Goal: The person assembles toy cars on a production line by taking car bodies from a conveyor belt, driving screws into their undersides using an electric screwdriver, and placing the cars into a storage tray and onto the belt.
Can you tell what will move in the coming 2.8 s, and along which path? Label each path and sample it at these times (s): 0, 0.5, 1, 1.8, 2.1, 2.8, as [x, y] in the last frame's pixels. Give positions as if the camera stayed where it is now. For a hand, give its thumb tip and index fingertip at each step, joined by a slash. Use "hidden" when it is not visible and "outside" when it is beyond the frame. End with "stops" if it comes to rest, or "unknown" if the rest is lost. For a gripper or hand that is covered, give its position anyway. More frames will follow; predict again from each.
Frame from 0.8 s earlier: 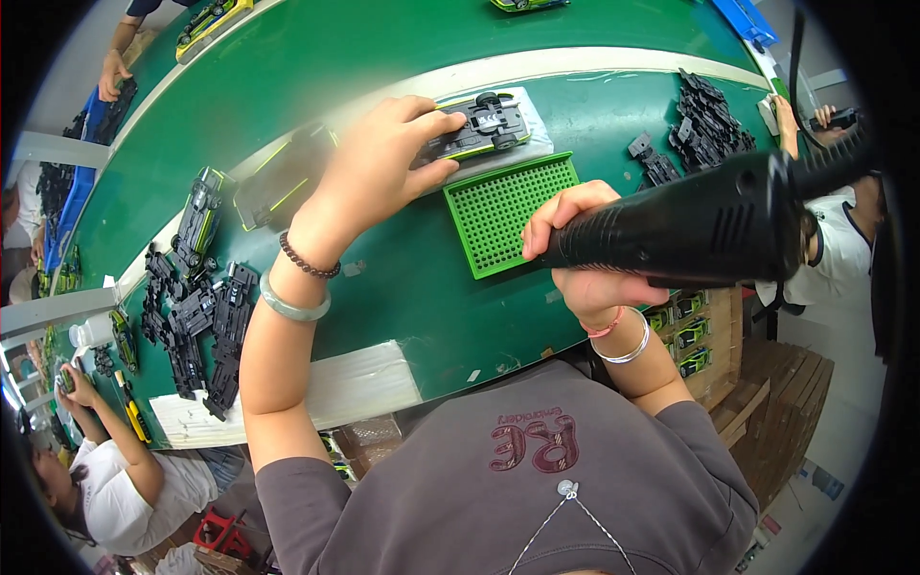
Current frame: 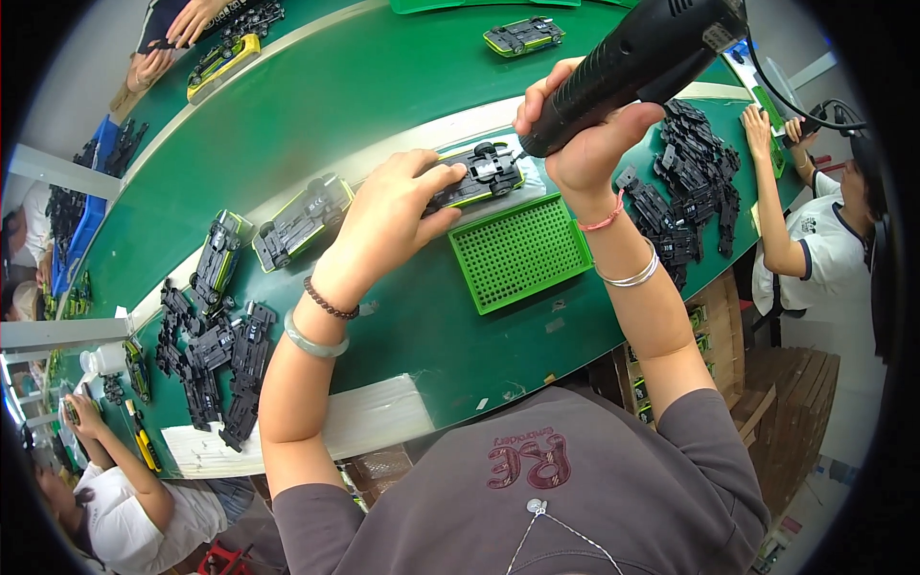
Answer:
black electric screwdriver: [630, 69] [570, 61] [627, 86] [657, 248] [639, 219] [458, 52]
left hand: [452, 213]/[457, 172] [448, 212]/[457, 169] [449, 207]/[457, 166] [451, 207]/[460, 167] [448, 212]/[453, 150] [411, 226]/[398, 171]
right hand: [674, 127]/[545, 79] [611, 78]/[518, 94] [680, 149]/[535, 90] [676, 326]/[556, 244] [669, 301]/[545, 227] [511, 121]/[393, 113]

